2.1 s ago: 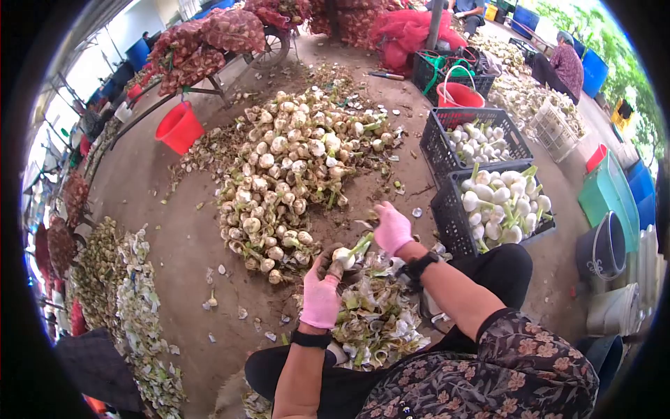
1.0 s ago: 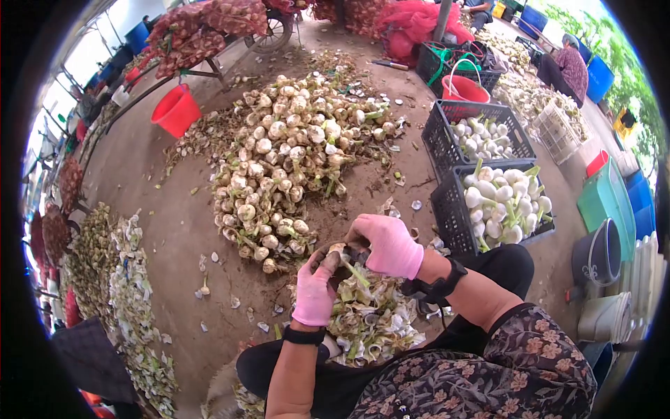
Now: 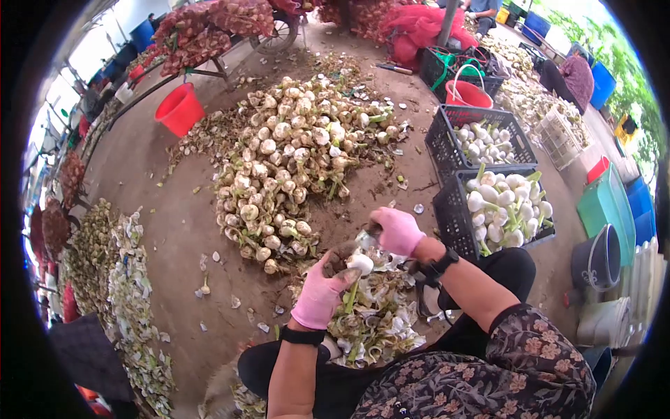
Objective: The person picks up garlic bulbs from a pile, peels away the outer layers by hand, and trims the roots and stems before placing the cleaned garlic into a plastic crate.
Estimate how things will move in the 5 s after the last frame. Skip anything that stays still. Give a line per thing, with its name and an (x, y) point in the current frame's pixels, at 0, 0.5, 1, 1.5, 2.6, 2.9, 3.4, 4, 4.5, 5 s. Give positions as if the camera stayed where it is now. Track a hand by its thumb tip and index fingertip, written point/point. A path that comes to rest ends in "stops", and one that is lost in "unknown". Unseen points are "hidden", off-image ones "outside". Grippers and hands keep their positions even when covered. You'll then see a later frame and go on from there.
garlic bulb with short green stem: (343, 192) (343, 192) (343, 192) (343, 192) (343, 192) (343, 192) (321, 230) (315, 247) (304, 256) (318, 251)
small paring knife: hidden hidden hidden hidden hidden hidden hidden hidden (334, 248) (346, 236)
left hand: (358, 271)/(355, 247) (362, 271)/(345, 243) (362, 280)/(348, 250) (357, 275)/(340, 241) (371, 263)/(363, 237) (367, 266)/(362, 237) (339, 261)/(332, 239) (325, 262)/(305, 241) (313, 269)/(297, 249) (331, 261)/(313, 245)
right hand: (379, 232)/(376, 226) (377, 263)/(357, 253) (370, 268)/(367, 260) (364, 268)/(357, 246) (460, 142)/(454, 138) (356, 187)/(356, 183) (324, 223)/(324, 223) (326, 232)/(318, 235) (317, 250)/(312, 247) (326, 245)/(327, 242)

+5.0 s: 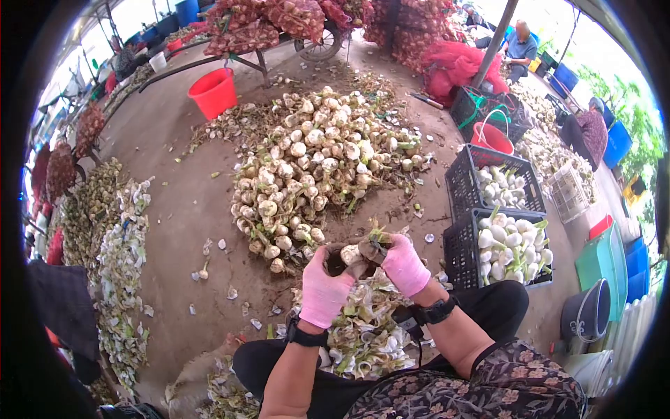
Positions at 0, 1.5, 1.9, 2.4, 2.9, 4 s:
garlic bulb with short green stem: (352, 255) (371, 244) (370, 248) (373, 254) (365, 254) (392, 257)
small paring knife: (379, 245) (392, 244) (387, 253) (403, 251) (395, 250) hidden
left hand: (361, 266)/(345, 249) (379, 252)/(369, 234) (377, 258)/(366, 239) (355, 248)/(369, 240) (338, 244)/(358, 242) (394, 263)/(389, 245)
right hand: (360, 250)/(359, 248) (384, 245)/(383, 242) (383, 251)/(381, 239) (384, 257)/(381, 257) (381, 254)/(376, 243) (404, 256)/(396, 232)

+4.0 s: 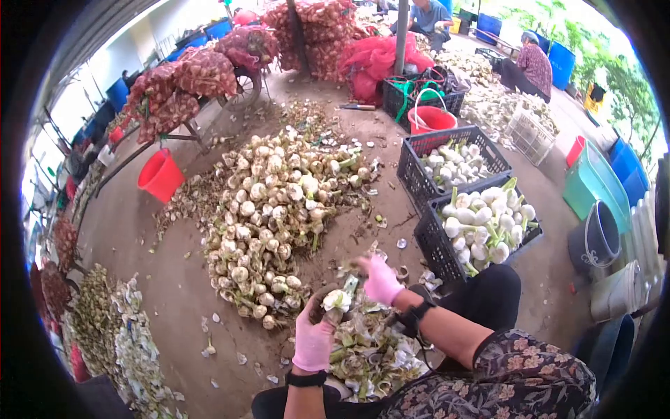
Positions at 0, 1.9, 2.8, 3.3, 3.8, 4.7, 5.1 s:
large garlic bulb with thick green stem: hidden hidden (303, 275) (305, 301) (313, 309) (321, 300) (318, 304)
left hand: (339, 307)/(334, 288) (297, 328)/(288, 300) (306, 315)/(293, 292) (320, 314)/(288, 292) (333, 319)/(292, 297) (304, 304)/(307, 292) (327, 313)/(310, 291)
right hand: (368, 281)/(352, 261) (283, 266)/(280, 257) (305, 269)/(304, 271) (316, 291)/(313, 275) (311, 304)/(305, 293) (342, 292)/(336, 281) (343, 285)/(333, 270)

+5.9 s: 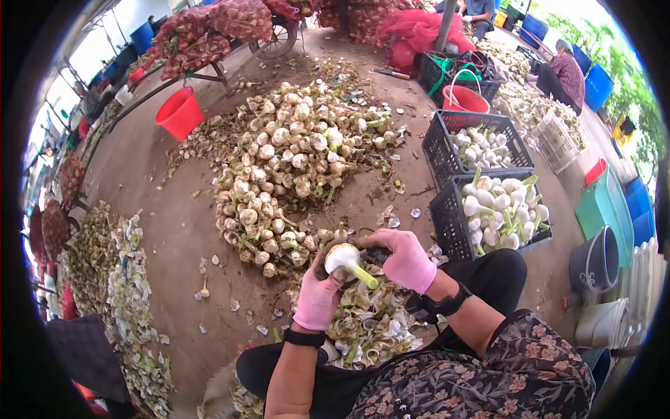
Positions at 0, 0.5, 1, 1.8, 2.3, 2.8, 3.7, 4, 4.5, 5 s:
large garlic bulb with thick green stem: (342, 261) (361, 281) (364, 266) (539, 197) hidden hidden hidden hidden hidden hidden
garlic bulb with slender green stem: (340, 235) (340, 235) (340, 235) (340, 235) (340, 235) (340, 235) (344, 250) (342, 250) (335, 251) (328, 248)
small paring knife: (372, 257) hidden hidden hidden hidden hidden (363, 241) (365, 246) (368, 255) (373, 268)
left hand: (343, 269)/(340, 243) (352, 282)/(359, 249) (372, 278)/(357, 239) (374, 278)/(370, 248) (291, 238)/(283, 225) (284, 260)/(271, 244) (344, 265)/(332, 237) (342, 261)/(327, 237) (311, 246)/(329, 237) (302, 242)/(324, 235)
right hand: (372, 260)/(357, 244) (377, 261)/(375, 256) (374, 265)/(363, 245) (541, 195)/(547, 192) (380, 231)/(372, 227) (336, 236)/(335, 231) (351, 239)/(345, 223) (361, 251)/(349, 231) (362, 257)/(353, 237) (382, 272)/(365, 261)

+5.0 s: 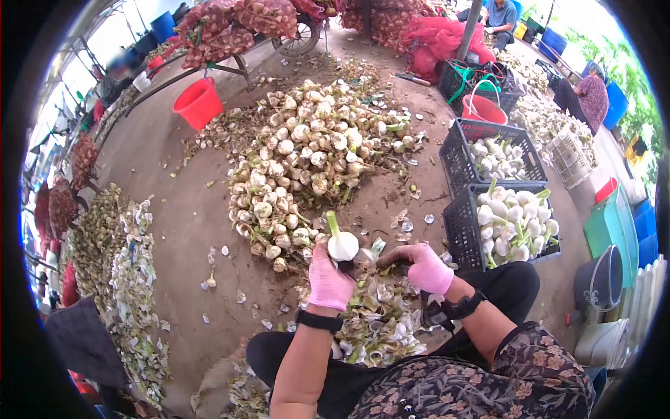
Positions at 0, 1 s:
garlic bulb with slender green stem: (342, 246) (360, 265)
left hand: (321, 237)/(343, 232) (374, 258)/(368, 248)
right hand: (398, 273)/(381, 261) (396, 259)/(387, 247)

